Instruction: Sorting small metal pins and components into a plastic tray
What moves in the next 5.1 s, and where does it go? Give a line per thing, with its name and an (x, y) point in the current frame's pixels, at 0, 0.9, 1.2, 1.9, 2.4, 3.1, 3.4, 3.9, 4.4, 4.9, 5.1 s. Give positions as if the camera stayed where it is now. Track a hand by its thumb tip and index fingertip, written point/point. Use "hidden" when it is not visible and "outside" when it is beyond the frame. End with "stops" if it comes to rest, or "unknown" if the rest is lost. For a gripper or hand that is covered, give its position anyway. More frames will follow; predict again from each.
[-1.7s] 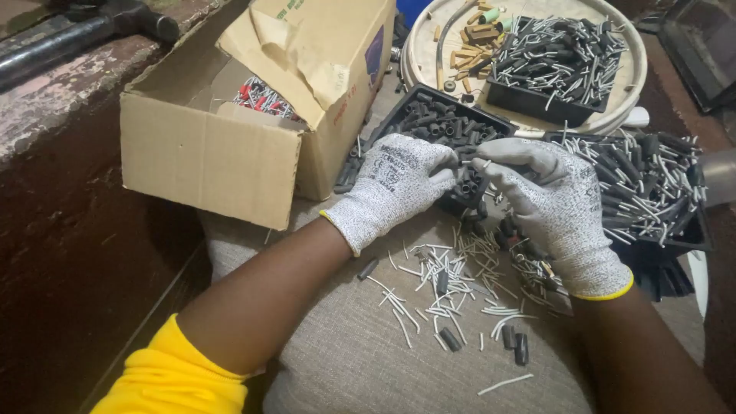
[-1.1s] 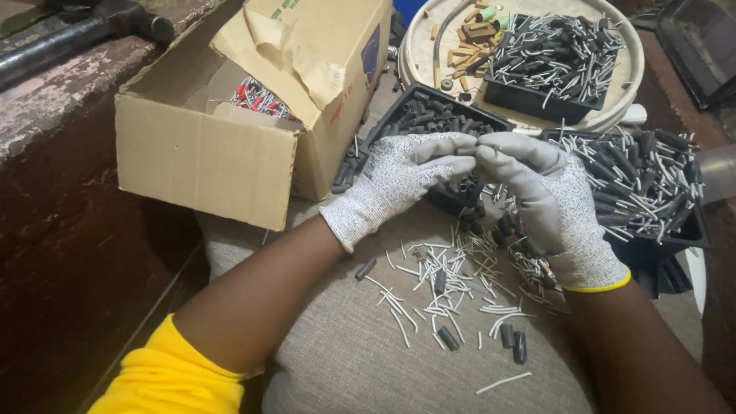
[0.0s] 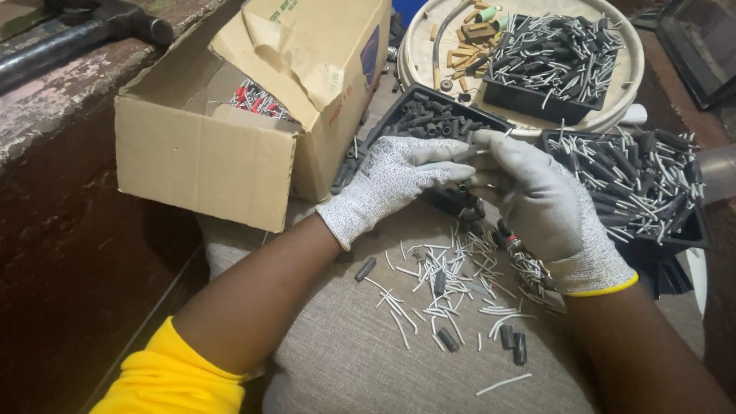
curved white wire piece: hidden hidden hidden hidden hidden hidden hidden hidden (383, 316) (368, 347) (368, 347)
left hand: (463, 176)/(469, 147) (460, 164)/(473, 144) (462, 166)/(476, 144) (465, 164)/(477, 144) (457, 149)/(466, 132) (462, 152)/(468, 134) (464, 150)/(467, 133) (461, 156)/(470, 136) stops
right hand: (500, 145)/(476, 136) (502, 157)/(503, 143) (494, 168)/(495, 152) (483, 170)/(475, 153) (481, 244)/(455, 232) (454, 250)/(422, 234) (441, 262)/(424, 246) (459, 246)/(445, 241) (499, 277)/(480, 272) (520, 306)/(508, 304) (523, 324)/(513, 313)

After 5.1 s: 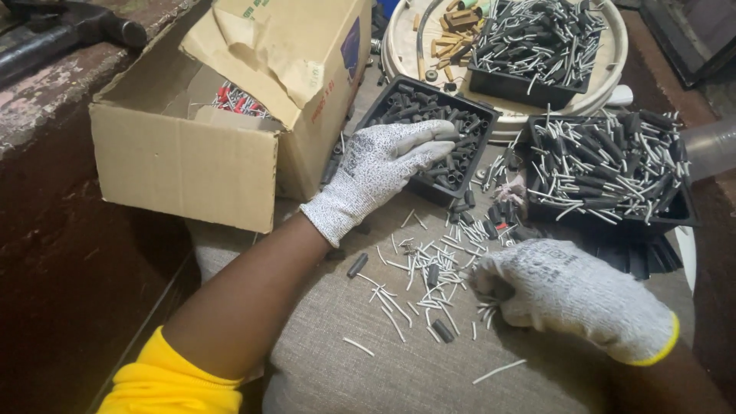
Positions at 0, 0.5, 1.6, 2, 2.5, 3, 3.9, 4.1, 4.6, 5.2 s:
small bunch of white wire pieces: hidden hidden hidden (485, 145) (489, 153) (484, 150) (485, 147) (484, 150) (490, 164) (488, 160)
left hand: (446, 148)/(456, 130) (446, 148)/(456, 130) (454, 165)/(468, 140) (453, 165)/(467, 140) (455, 168)/(469, 140) (453, 167)/(467, 137) (452, 165)/(466, 137) (451, 166)/(465, 138) (456, 171)/(470, 146) (455, 172)/(470, 145)
right hand: (515, 313)/(505, 302) (502, 293)/(480, 274) (500, 120)/(502, 102) (509, 132)/(494, 123) (516, 132)/(491, 133) (504, 138)/(489, 146) (511, 149)/(499, 138) (506, 158)/(492, 151) (491, 180)/(479, 179) (520, 143)/(516, 134)

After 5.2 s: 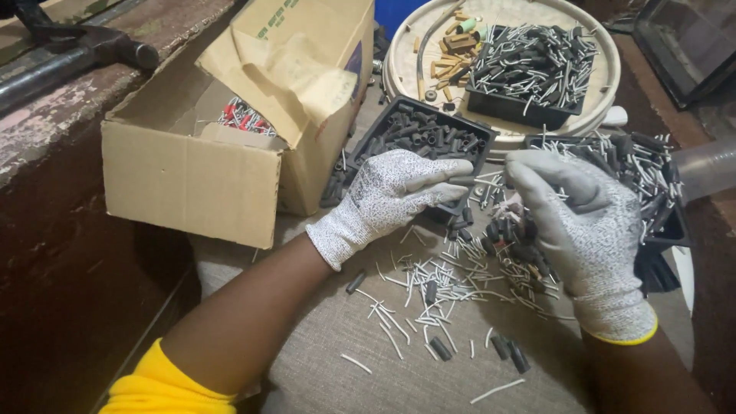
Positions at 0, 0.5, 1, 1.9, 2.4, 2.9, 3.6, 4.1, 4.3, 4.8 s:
black rubber sleeve: (461, 181) (461, 176) (459, 176) (464, 181) (459, 168) (459, 171) (459, 163) (460, 167) (458, 166) (468, 183)
small bunch of white wire pieces: (488, 181) (488, 176) (484, 179) (492, 181) (482, 170) (478, 175) (476, 166) (476, 168) (474, 170) (484, 179)
left hand: (456, 191)/(470, 166) (454, 188)/(468, 161) (456, 186)/(468, 165) (461, 194)/(473, 170) (453, 181)/(464, 161) (458, 183)/(468, 163) (459, 172)/(466, 151) (458, 173)/(470, 159) (453, 169)/(469, 165) (466, 196)/(481, 181)
right hand: (519, 165)/(514, 156) (513, 171)/(505, 168) (510, 194)/(498, 176) (515, 187)/(504, 179) (505, 178)/(501, 159) (495, 181)/(483, 171) (490, 173)/(484, 162) (488, 172)/(483, 162) (483, 181)/(481, 167) (496, 184)/(499, 173)

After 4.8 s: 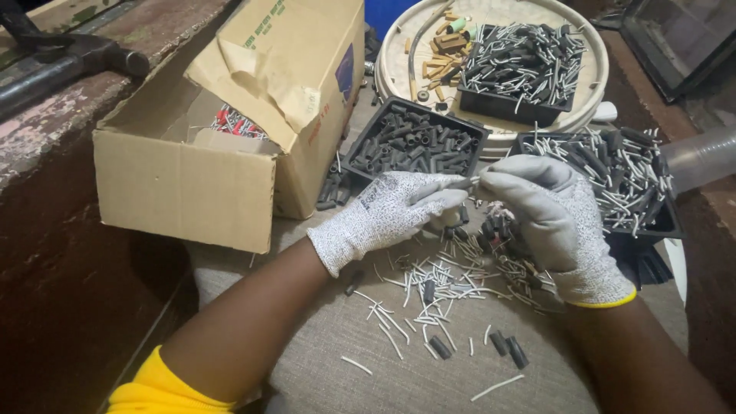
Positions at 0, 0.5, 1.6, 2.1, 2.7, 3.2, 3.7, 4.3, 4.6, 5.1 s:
left hand: (458, 197)/(472, 181) (457, 194)/(466, 172) (454, 201)/(463, 170) (459, 171)/(430, 107) (436, 152)/(411, 110) (369, 112)/(365, 90) (370, 105)/(362, 83) (421, 142)/(402, 100) (427, 172)/(429, 128) (407, 134)/(397, 105)
right hand: (487, 184)/(490, 173) (487, 177)/(491, 175) (473, 182)/(484, 153) (673, 161)/(694, 146) (662, 196)/(672, 186) (446, 151)/(443, 145) (423, 141)/(419, 128) (416, 117)/(424, 115) (393, 161)/(405, 151) (415, 240)/(388, 227)

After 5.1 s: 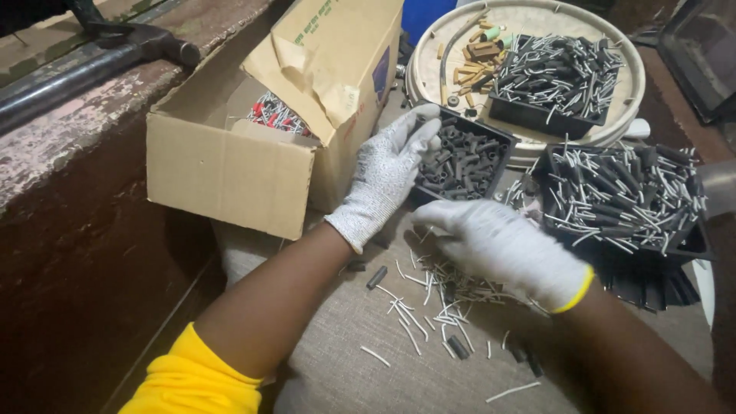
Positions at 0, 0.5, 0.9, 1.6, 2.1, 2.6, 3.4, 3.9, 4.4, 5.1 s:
black rubber sleeve: (442, 130) (439, 137) (459, 163) (461, 162) (465, 165) hidden hidden hidden hidden (462, 170)
left hand: (441, 135)/(431, 107) (451, 151)/(446, 117) (462, 172)/(473, 144) (458, 172)/(469, 142) (463, 172)/(467, 145) (464, 175)/(472, 148) (457, 160)/(460, 133) (460, 162)/(463, 132) (467, 166)/(467, 139) (466, 171)/(470, 147)
right hand: (441, 239)/(414, 225) (429, 249)/(423, 242) (491, 149)/(495, 129) (471, 154)/(470, 149) (480, 149)/(485, 141) (457, 167)/(468, 156) (479, 293)/(474, 271) (464, 263)/(452, 250) (461, 276)/(457, 268) (478, 199)/(467, 189)

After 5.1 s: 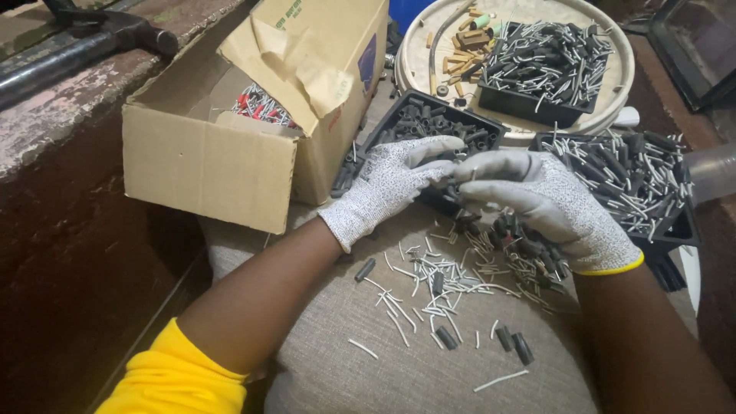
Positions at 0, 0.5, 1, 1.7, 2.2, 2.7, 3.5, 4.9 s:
black rubber sleeve: (450, 158) (458, 161) (462, 167) (460, 158) (458, 152) (457, 154) (454, 156) (452, 147)
left hand: (453, 159)/(458, 135) (456, 171)/(467, 147) (462, 178)/(472, 151) (465, 181)/(474, 157) (461, 166)/(461, 134) (462, 169)/(462, 141) (460, 169)/(461, 141) (453, 160)/(456, 136)
right hand: (466, 186)/(455, 177) (488, 152)/(505, 139) (485, 150)/(490, 136) (468, 160)/(480, 152) (480, 223)/(470, 201) (471, 261)/(449, 254) (466, 256)/(453, 254) (497, 151)/(502, 130)

